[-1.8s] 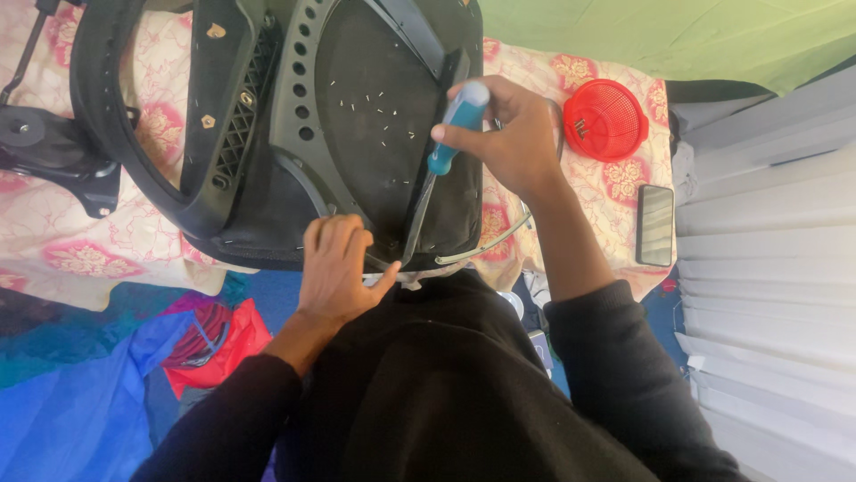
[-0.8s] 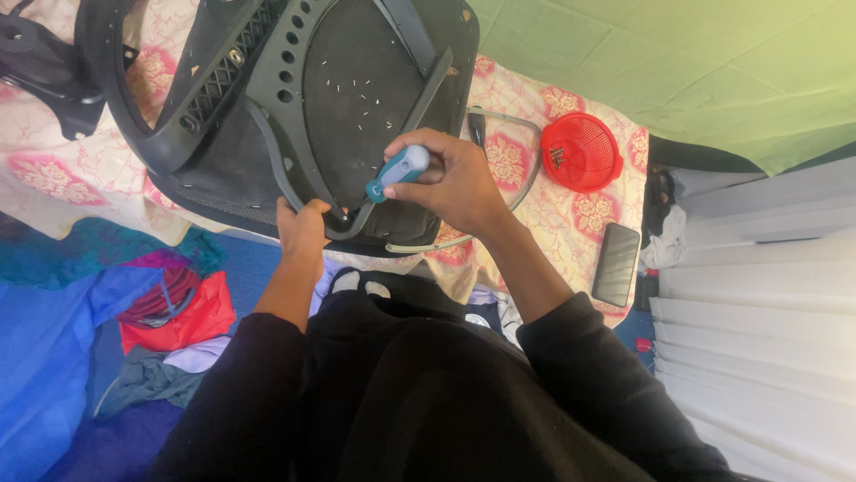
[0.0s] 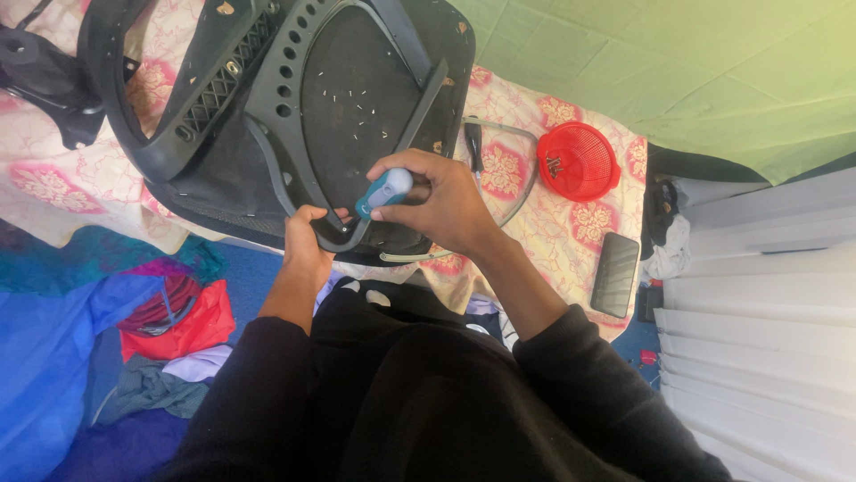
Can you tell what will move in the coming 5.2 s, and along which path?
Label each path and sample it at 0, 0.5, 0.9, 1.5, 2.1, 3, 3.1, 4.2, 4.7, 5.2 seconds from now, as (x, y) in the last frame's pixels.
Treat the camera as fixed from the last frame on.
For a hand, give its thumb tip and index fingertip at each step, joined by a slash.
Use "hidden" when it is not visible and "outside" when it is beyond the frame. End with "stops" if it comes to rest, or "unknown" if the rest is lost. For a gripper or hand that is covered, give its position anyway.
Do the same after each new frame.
blue-handled screwdriver: (377, 198) (369, 201) (365, 210) (348, 222) (343, 213) (354, 198) (354, 201) (366, 212) stops
left hand: (318, 209)/(335, 207) (320, 211)/(320, 210) (320, 212)/(321, 206) (319, 216)/(311, 208) (320, 212)/(311, 206) (318, 208)/(328, 213) stops
right hand: (379, 215)/(374, 178) (371, 221)/(362, 186) (369, 235)/(358, 200) (338, 247)/(327, 218) (326, 233)/(323, 197) (331, 215)/(360, 179) (331, 217)/(366, 183) (347, 222)/(387, 203) (350, 219)/(388, 196) (345, 220)/(383, 201)

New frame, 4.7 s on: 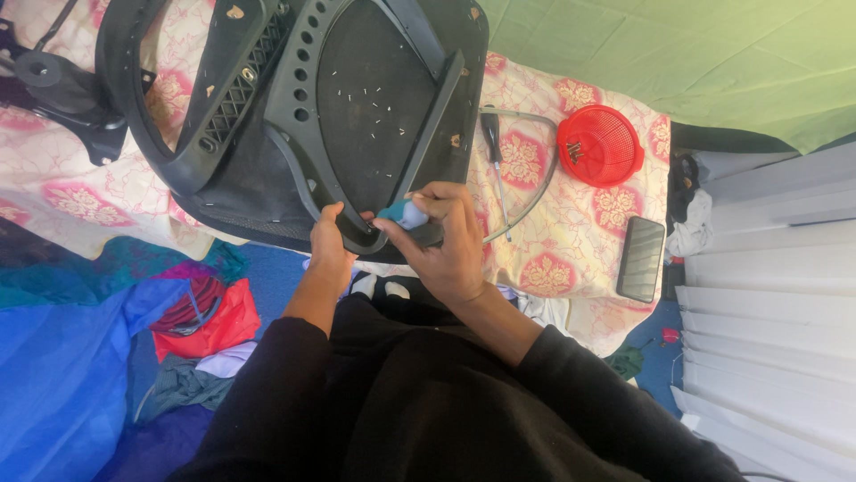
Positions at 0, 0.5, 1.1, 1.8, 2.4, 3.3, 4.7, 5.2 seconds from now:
blue-handled screwdriver: (400, 213) (397, 215) (387, 223) (365, 236) (365, 219) (365, 217) (353, 215) (360, 205)
left hand: (337, 203)/(357, 208) (335, 204)/(354, 207) (336, 202)/(354, 204) (339, 197)/(361, 201) (337, 201)/(342, 207) (336, 201)/(337, 210) (335, 199)/(348, 200) (332, 200)/(346, 200)
right hand: (382, 223)/(422, 199) (378, 225)/(418, 205) (365, 238)/(398, 213) (345, 254)/(358, 224) (350, 238)/(360, 210) (350, 240)/(353, 211) (353, 234)/(338, 213) (357, 225)/(344, 205)

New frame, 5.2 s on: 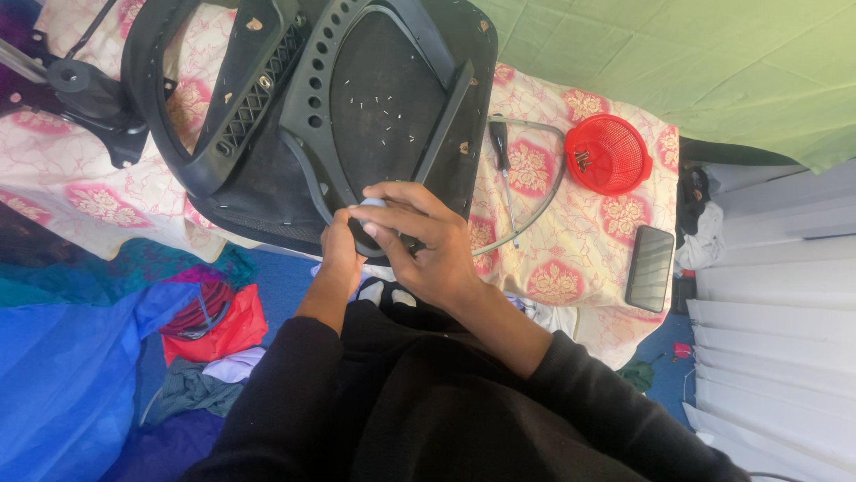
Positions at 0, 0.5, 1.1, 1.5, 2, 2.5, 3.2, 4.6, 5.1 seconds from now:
right hand: (370, 230)/(357, 210) (369, 227)/(361, 209) (373, 223)/(360, 207) (364, 225)/(360, 204) (366, 223)/(366, 196) (369, 225)/(367, 203) (378, 221)/(373, 199) (369, 223)/(366, 203) (369, 222)/(357, 201)

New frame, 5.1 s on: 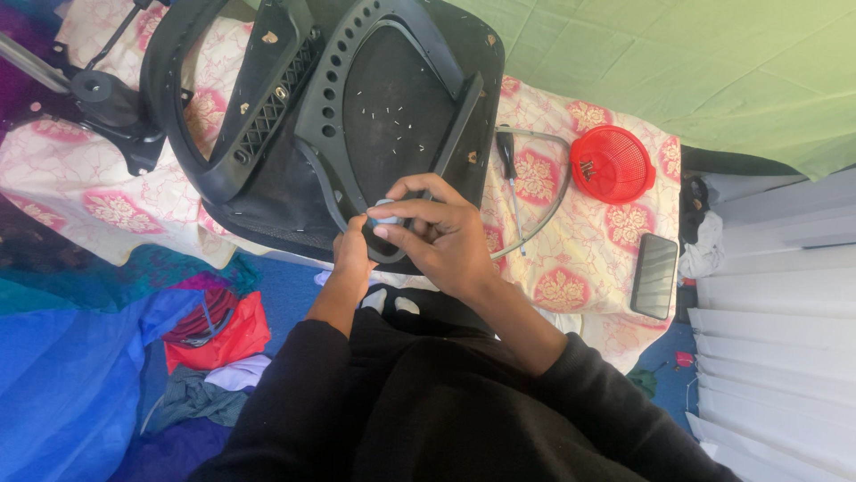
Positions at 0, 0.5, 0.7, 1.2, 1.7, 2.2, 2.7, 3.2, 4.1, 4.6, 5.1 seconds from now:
blue-handled screwdriver: (385, 216) (389, 214) (394, 215) (404, 214) (396, 219) (401, 218) (399, 219) (390, 220) (396, 226) (394, 224) (385, 229)
left hand: (361, 212)/(370, 217) (365, 212)/(374, 217) (367, 212)/(374, 216) (367, 214)/(378, 219) (369, 215)/(372, 220) (371, 214)/(374, 218) (381, 228)/(376, 227) (384, 225)/(366, 226) (381, 234)/(360, 240) (384, 236)/(366, 250) (364, 234)/(337, 245)
right hand: (384, 229)/(373, 208) (389, 220)/(382, 203) (400, 217)/(391, 203) (401, 217)/(397, 202) (383, 231)/(378, 213) (384, 225)/(381, 210) (385, 224)/(382, 206) (383, 227)/(379, 211) (383, 233)/(376, 218) (388, 237)/(380, 216) (380, 237)/(368, 219)

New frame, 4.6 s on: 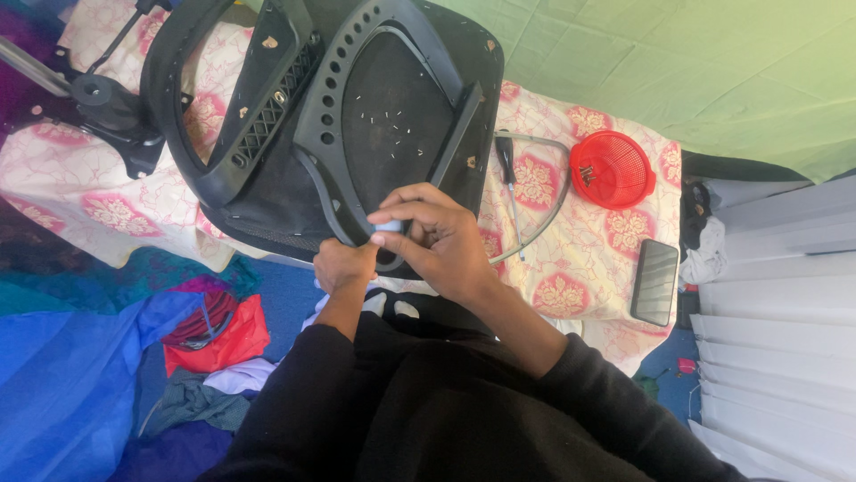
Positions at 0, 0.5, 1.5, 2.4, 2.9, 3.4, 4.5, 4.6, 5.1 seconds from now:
blue-handled screwdriver: (388, 226) (379, 231) (384, 216) (389, 208) (390, 215) (383, 214) (405, 196) (405, 197) (413, 199)
left hand: (380, 239)/(362, 253) (360, 238)/(334, 248) (383, 266)/(385, 237) (384, 269)/(378, 246) (395, 261)/(382, 243) (390, 266)/(388, 236) (385, 276)/(387, 238) (395, 279)/(388, 234) (369, 240)/(360, 240)
right hand: (382, 239)/(374, 219) (374, 239)/(362, 222) (388, 224)/(374, 198) (393, 213)/(377, 189) (379, 215)/(370, 195) (388, 215)/(373, 192) (405, 204)/(404, 167) (404, 202)/(405, 165) (412, 192)/(418, 160)

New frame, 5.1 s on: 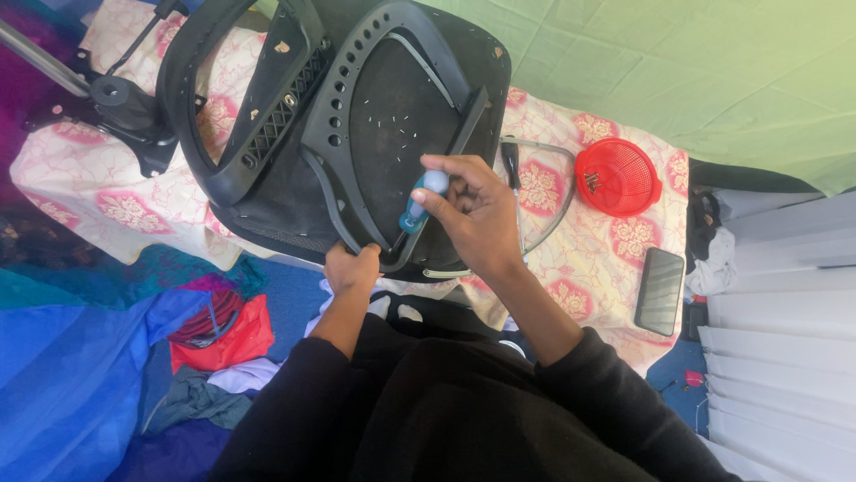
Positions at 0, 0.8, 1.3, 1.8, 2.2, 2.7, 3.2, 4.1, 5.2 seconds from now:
blue-handled screwdriver: (420, 204) (420, 201) (432, 190) (410, 203) (431, 252) (514, 277) (513, 277) (516, 277) hidden
left hand: (376, 243)/(366, 243) (360, 228)/(374, 234) (364, 228)/(378, 230) (364, 226)/(380, 232) (365, 228)/(379, 235) (367, 234)/(380, 240) (364, 231)/(381, 234) stops
right hand: (419, 196)/(426, 164) (420, 195)/(432, 165) (449, 157)/(456, 126) (386, 210)/(386, 194) (388, 256)/(388, 245) (392, 262)/(387, 250) (388, 261)/(389, 249) (388, 263)/(396, 249) (389, 264)/(400, 260)

